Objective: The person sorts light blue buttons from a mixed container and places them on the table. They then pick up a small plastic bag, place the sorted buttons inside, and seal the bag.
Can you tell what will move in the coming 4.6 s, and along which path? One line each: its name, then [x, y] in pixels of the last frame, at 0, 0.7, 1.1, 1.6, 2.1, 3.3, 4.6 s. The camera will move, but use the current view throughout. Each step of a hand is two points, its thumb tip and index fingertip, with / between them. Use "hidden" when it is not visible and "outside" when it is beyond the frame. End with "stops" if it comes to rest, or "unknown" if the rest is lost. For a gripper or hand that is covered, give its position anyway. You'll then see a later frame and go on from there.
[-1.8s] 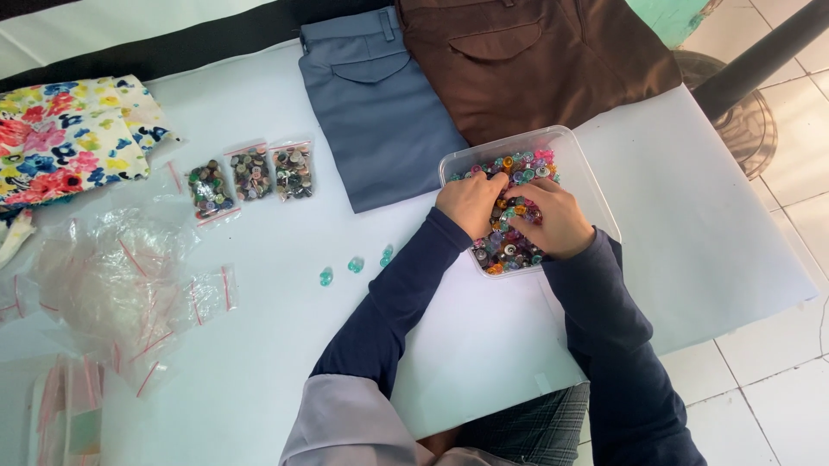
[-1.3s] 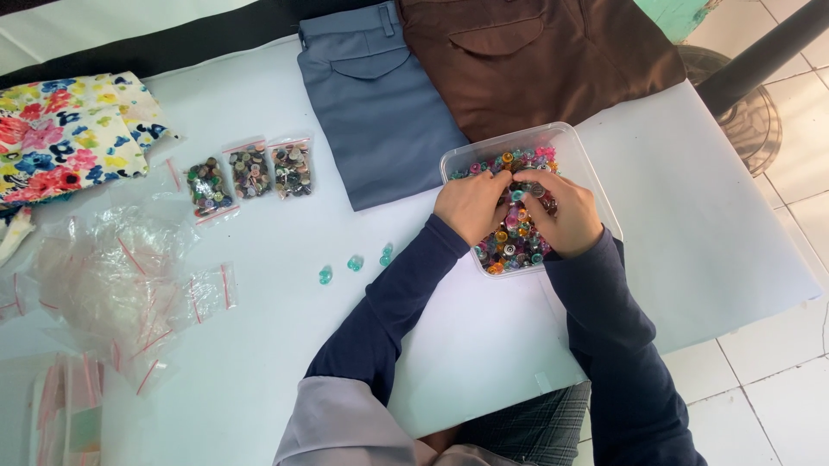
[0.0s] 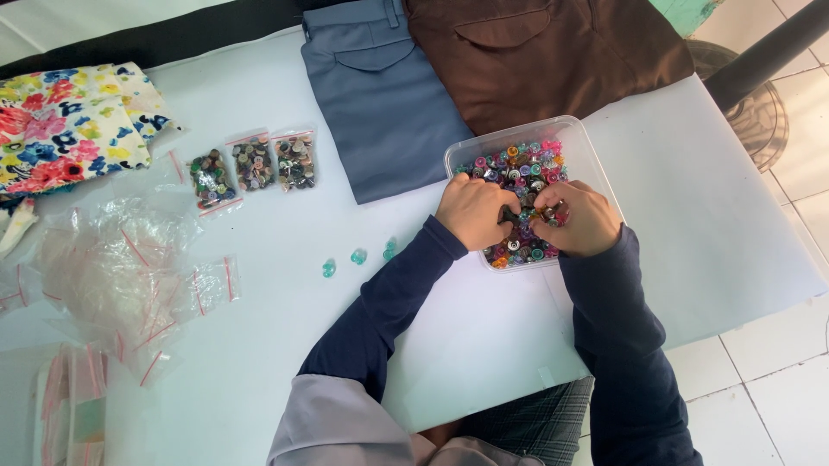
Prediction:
small clear zip bag: [214, 285] [214, 285] [214, 285] [214, 285] [214, 285] [208, 288] [266, 328]
light blue button cluster: hidden hidden hidden [404, 317] [295, 297] hidden hidden
left hand: [508, 224]/[516, 213] [506, 219]/[507, 219] [505, 204]/[514, 190] [346, 285]/[346, 280] [307, 296]/[301, 287] [221, 308]/[224, 314] [249, 311]/[262, 309]
right hand: [532, 227]/[540, 206] [520, 222]/[525, 210] [538, 201]/[543, 188] [407, 318]/[406, 310] [297, 297]/[290, 290] [240, 315]/[218, 301] [278, 316]/[260, 295]

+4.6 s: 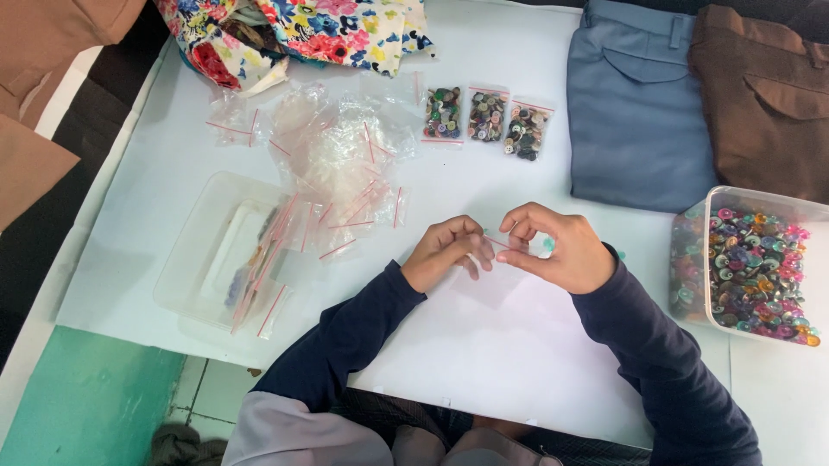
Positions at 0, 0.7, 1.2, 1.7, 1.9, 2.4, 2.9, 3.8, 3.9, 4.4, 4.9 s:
small clear zip bag: [482, 261] [471, 265] [475, 267] [466, 259] [463, 258] [430, 213] [467, 244] [454, 231] [461, 242] [472, 252] [462, 239]
light blue button cluster: hidden [485, 234] [485, 234] [485, 234] [490, 230] [502, 222] [515, 214] [449, 257] [447, 265] [456, 268] hidden
light blue button cluster: [515, 237] [515, 237] [515, 237] [515, 237] [515, 237] [515, 237] [515, 237] [509, 234] [512, 219] hidden hidden
left hand: [478, 240]/[485, 243] [488, 256]/[476, 249] [487, 257]/[495, 241] [486, 235]/[506, 247] [481, 232]/[495, 246] [415, 180]/[458, 179] [461, 226]/[498, 241] [449, 202]/[492, 214] [459, 218]/[497, 230] [474, 233]/[498, 243] [451, 204]/[493, 221]
right hand: [504, 257]/[503, 232] [501, 256]/[503, 242] [502, 261]/[505, 256] [495, 258]/[500, 260] [494, 253]/[496, 253] [486, 237]/[478, 233] [512, 220]/[511, 207] [508, 241]/[503, 236] [511, 227]/[508, 218] [512, 230]/[497, 224] [535, 248]/[526, 243]

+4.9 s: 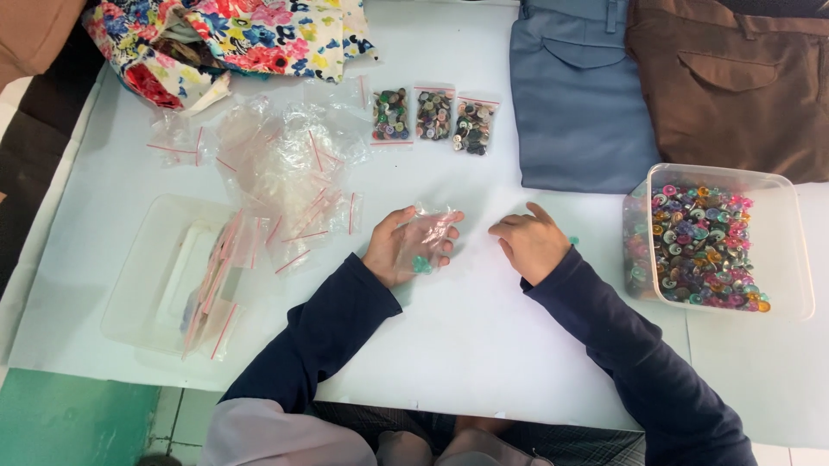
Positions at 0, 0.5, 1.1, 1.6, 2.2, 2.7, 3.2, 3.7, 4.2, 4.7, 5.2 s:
small clear zip bag: [429, 241] [482, 255] [468, 235] [479, 242] [482, 249] [476, 240] [484, 250] [462, 229] [476, 210] [510, 211] [504, 231]
light blue button cluster: [536, 238] [536, 238] [527, 238] [522, 214] hidden hidden hidden hidden hidden hidden hidden
light blue button cluster: [573, 241] [573, 241] [573, 241] [573, 241] [573, 241] [547, 241] [514, 225] hidden hidden hidden hidden
left hand: [413, 208]/[458, 220] [475, 237]/[510, 246] [454, 202]/[500, 215] [467, 213]/[510, 227] [478, 225]/[512, 240] [466, 208]/[508, 225] [478, 226]/[512, 239] [436, 195]/[487, 196] [436, 188]/[480, 196] [490, 244]/[495, 228] [491, 252]/[490, 239]
right hand: [504, 242]/[495, 238] [512, 237]/[503, 227] [532, 251]/[527, 233] [524, 220]/[520, 211] [529, 217]/[521, 213] [551, 241]/[544, 239] [512, 234]/[508, 220] [504, 207]/[510, 183] [467, 229]/[472, 223] [505, 232]/[505, 225] [501, 244]/[494, 227]

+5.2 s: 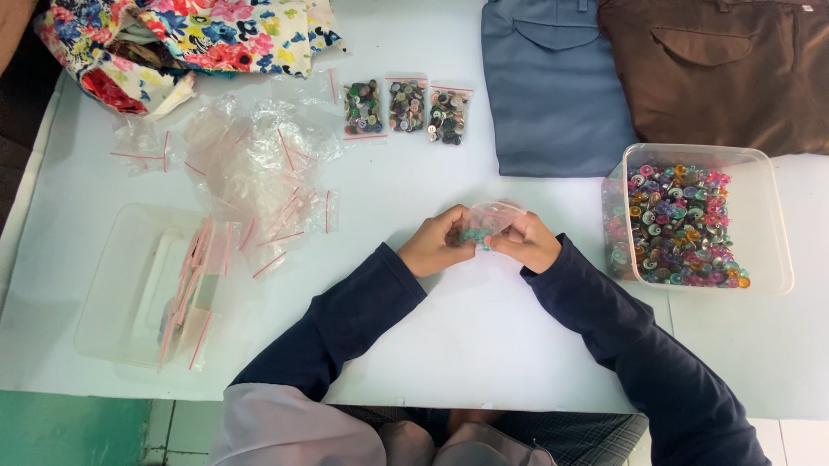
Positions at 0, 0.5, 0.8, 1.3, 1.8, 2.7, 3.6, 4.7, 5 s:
small clear zip bag: [486, 225] [493, 213] [497, 210] [502, 213] [503, 215] [496, 209] [494, 209] [495, 204] [492, 200]
left hand: [474, 247]/[472, 234] [475, 241]/[473, 228] [479, 249]/[478, 226] [479, 244]/[478, 214] [483, 247]/[481, 216] [484, 238]/[482, 226] [489, 245]/[481, 228] [481, 228]/[478, 223] [479, 226]/[478, 223]
right hand: [483, 240]/[475, 222] [486, 238]/[484, 219] [489, 230]/[488, 215] [491, 232]/[488, 219] [491, 235]/[488, 215] [492, 226]/[492, 219] [493, 231]/[494, 212] [502, 230]/[497, 208] [506, 223]/[502, 202]

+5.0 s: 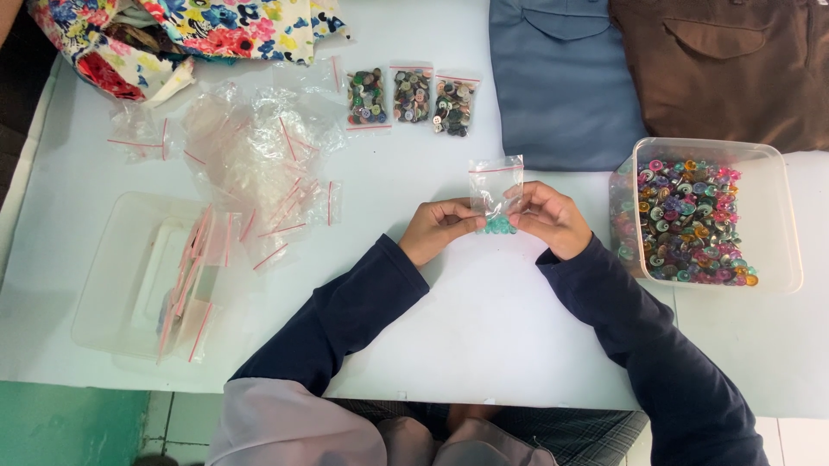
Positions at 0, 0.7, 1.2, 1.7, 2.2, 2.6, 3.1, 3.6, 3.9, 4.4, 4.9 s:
small clear zip bag: [497, 195] [503, 204] [498, 203] [507, 199] [507, 202] [501, 208] [487, 233] [487, 239] [489, 242] [492, 250] [489, 251]
right hand: [511, 219]/[507, 198] [490, 241]/[494, 211] [489, 234]/[490, 215] [498, 223]/[495, 212] [498, 223]/[497, 210] [498, 228]/[497, 213] [504, 212]/[499, 211] [504, 214]/[503, 218] [506, 217]/[509, 221] [499, 226]/[498, 224] [498, 226]/[500, 224]

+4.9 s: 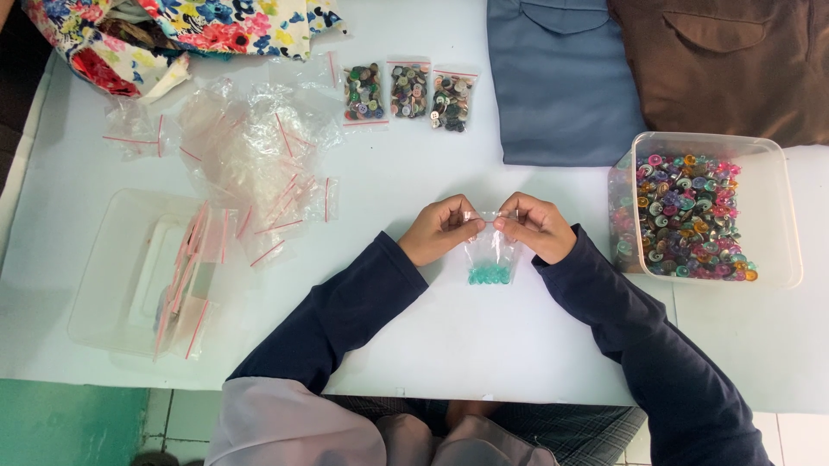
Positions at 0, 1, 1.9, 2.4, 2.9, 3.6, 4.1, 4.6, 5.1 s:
small clear zip bag: [490, 250] [492, 253] [494, 239] [488, 234] [487, 231] [491, 212] [416, 242] [191, 275] [242, 253]
left hand: [479, 226]/[472, 228] [480, 228]/[476, 231] [478, 215]/[474, 221] [475, 205]/[469, 216] [472, 199]/[468, 209] [494, 228]/[485, 199] [406, 279]/[390, 245] [184, 302]/[162, 287] [232, 286]/[235, 271]
right hand: [499, 224]/[500, 222] [489, 230]/[489, 223] [507, 215]/[507, 221] [511, 211]/[513, 219] [512, 205]/[515, 215] [493, 227]/[495, 216] [419, 259]/[415, 250] [191, 269]/[174, 276] [240, 243]/[226, 242]

